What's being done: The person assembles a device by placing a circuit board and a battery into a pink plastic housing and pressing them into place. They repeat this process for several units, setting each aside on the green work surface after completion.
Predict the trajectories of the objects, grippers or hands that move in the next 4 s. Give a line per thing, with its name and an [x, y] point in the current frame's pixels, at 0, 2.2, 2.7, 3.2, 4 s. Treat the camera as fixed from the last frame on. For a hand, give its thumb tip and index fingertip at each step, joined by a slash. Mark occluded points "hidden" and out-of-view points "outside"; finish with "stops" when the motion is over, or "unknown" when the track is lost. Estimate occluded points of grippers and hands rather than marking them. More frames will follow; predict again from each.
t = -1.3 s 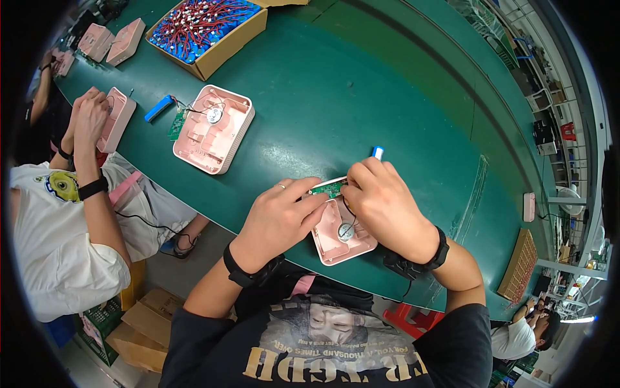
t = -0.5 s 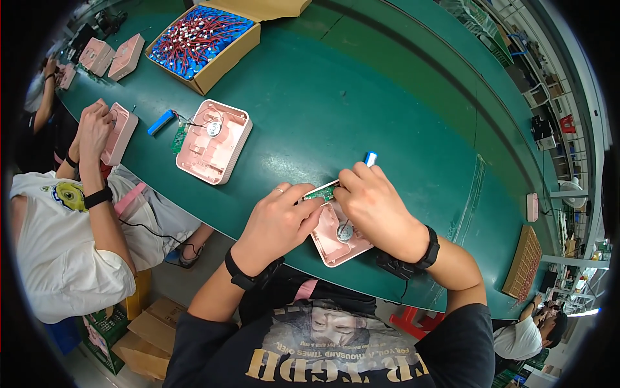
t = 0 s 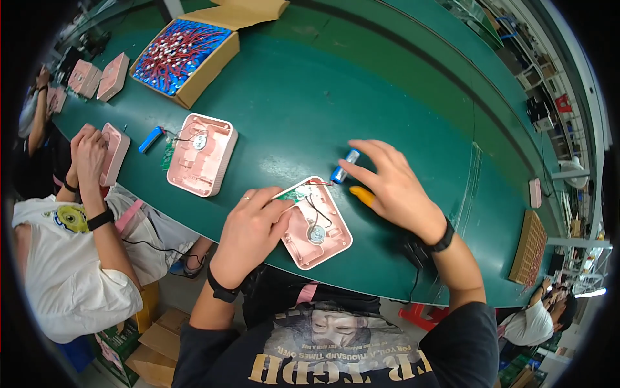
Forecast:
pink plastic housing: [312, 223] [310, 219] [309, 219] [316, 222] [335, 223]
blue battery: [345, 167] [324, 205] [320, 201] [327, 204] [343, 209]
left hand: [285, 212]/[287, 205] [303, 217]/[304, 207] [301, 216]/[302, 204] [282, 216]/[282, 203] [288, 218]/[288, 205]
right hand: [358, 183]/[343, 166] [326, 212]/[316, 197] [319, 207]/[313, 191] [319, 242]/[319, 206] [323, 252]/[327, 198]

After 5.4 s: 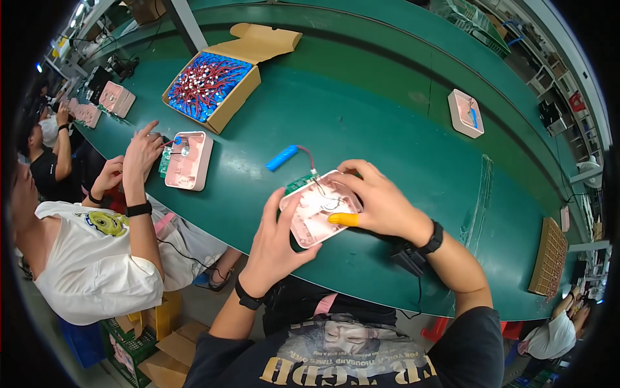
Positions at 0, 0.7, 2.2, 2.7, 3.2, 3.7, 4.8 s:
pink plastic housing: [321, 209] [331, 242] [348, 247] [345, 247] [346, 247] [348, 248] [337, 241]
green circuit board: [299, 183] [324, 208] [342, 211] [330, 221] [328, 221] [330, 218] [316, 217]
blue battery: [282, 157] [282, 157] [282, 157] [282, 157] [282, 157] [282, 157] [359, 157]
left hand: [315, 244]/[295, 193] [314, 216]/[312, 190] [325, 241]/[327, 203] [325, 236]/[325, 218] [325, 235]/[324, 224] [325, 237]/[325, 227] [315, 232]/[315, 225]
right hand: [339, 207]/[338, 179] [357, 213]/[354, 210] [363, 220]/[363, 208] [356, 226]/[350, 216] [358, 226]/[348, 216] [360, 226]/[352, 220] [367, 162]/[363, 146]

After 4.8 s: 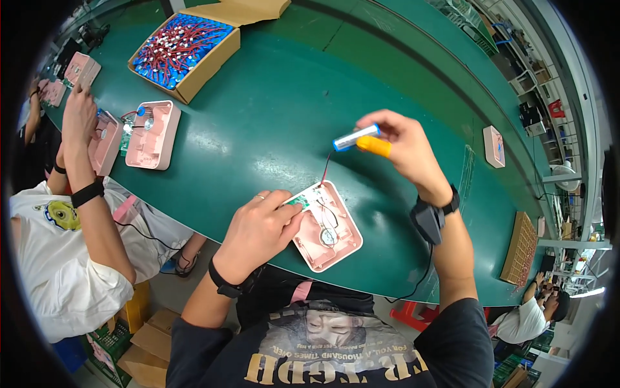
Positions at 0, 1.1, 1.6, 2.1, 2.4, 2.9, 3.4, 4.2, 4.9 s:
pink plastic housing: [322, 227] [320, 204] [322, 204] [324, 203] [325, 203] [325, 198] [438, 89] [485, 100] [485, 100]
pink plastic housing: [152, 135] [152, 135] [152, 135] [152, 135] [152, 135] [152, 135] [213, 147] [274, 182] [276, 187]
blue battery: [356, 138] [346, 197] [326, 200] [327, 199] [336, 196] [345, 184] [446, 90] [492, 104] [492, 104]
green circuit board: [125, 140] [125, 140] [125, 140] [125, 140] [125, 140] [125, 140] [184, 139] [258, 150] [275, 160]
blue battery: [140, 112] [140, 112] [140, 112] [140, 112] [140, 112] [140, 112] [211, 119] [301, 157] [336, 118]
right hand: [360, 142]/[356, 125] [339, 213]/[337, 191] [346, 222]/[329, 201] [344, 217]/[331, 206] [328, 247]/[331, 202] [336, 237]/[341, 185] [425, 93]/[443, 79] [297, 168]/[281, 146] [297, 166]/[288, 151]

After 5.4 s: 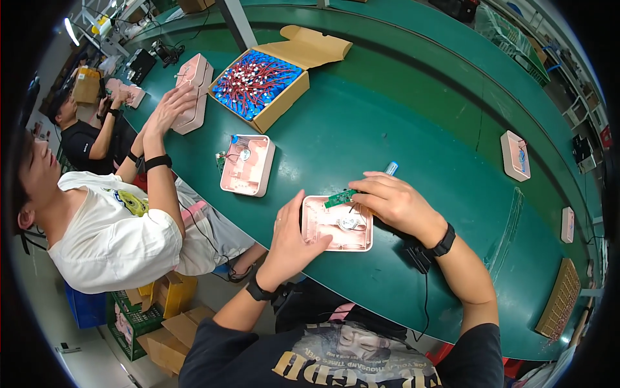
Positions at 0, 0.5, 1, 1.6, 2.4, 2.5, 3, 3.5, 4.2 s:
pink plastic housing: [337, 223] [356, 231] [356, 237] [360, 238] [353, 233] [354, 232] [347, 220] [342, 216] [338, 213]
green circuit board: [340, 199] [344, 195] [342, 211] [347, 210] [333, 212] [335, 211] [327, 204] [320, 200] [318, 195]
blue battery: [390, 171] [390, 171] [390, 171] [390, 171] [382, 190] [384, 189] [351, 180] stops
left hand: [324, 230]/[307, 195] [334, 224]/[333, 194] [341, 226]/[337, 203] [342, 224]/[341, 219] [332, 226]/[332, 220] [331, 225]/[331, 220] [324, 222]/[318, 220] [313, 215]/[310, 215] [313, 213]/[309, 214]
right hand: [362, 207]/[358, 196] [369, 199]/[366, 190] [365, 217]/[364, 208] [369, 221]/[365, 213] [389, 197]/[377, 186] [391, 196]/[380, 183] [379, 227]/[372, 218] [388, 198]/[374, 194] [370, 219]/[359, 218]

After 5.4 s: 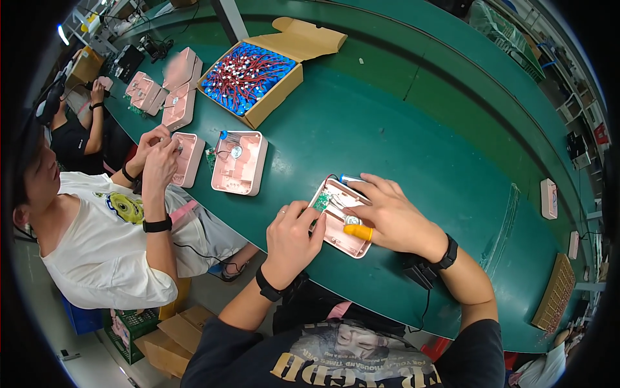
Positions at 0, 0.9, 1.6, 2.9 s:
pink plastic housing: [342, 218] [344, 236] [349, 234] [349, 233]
blue battery: [353, 180] [377, 187] [364, 210] [363, 211]
right hand: [354, 226]/[348, 208] [382, 199]/[367, 185] [359, 222]/[356, 203] [367, 232]/[354, 213]

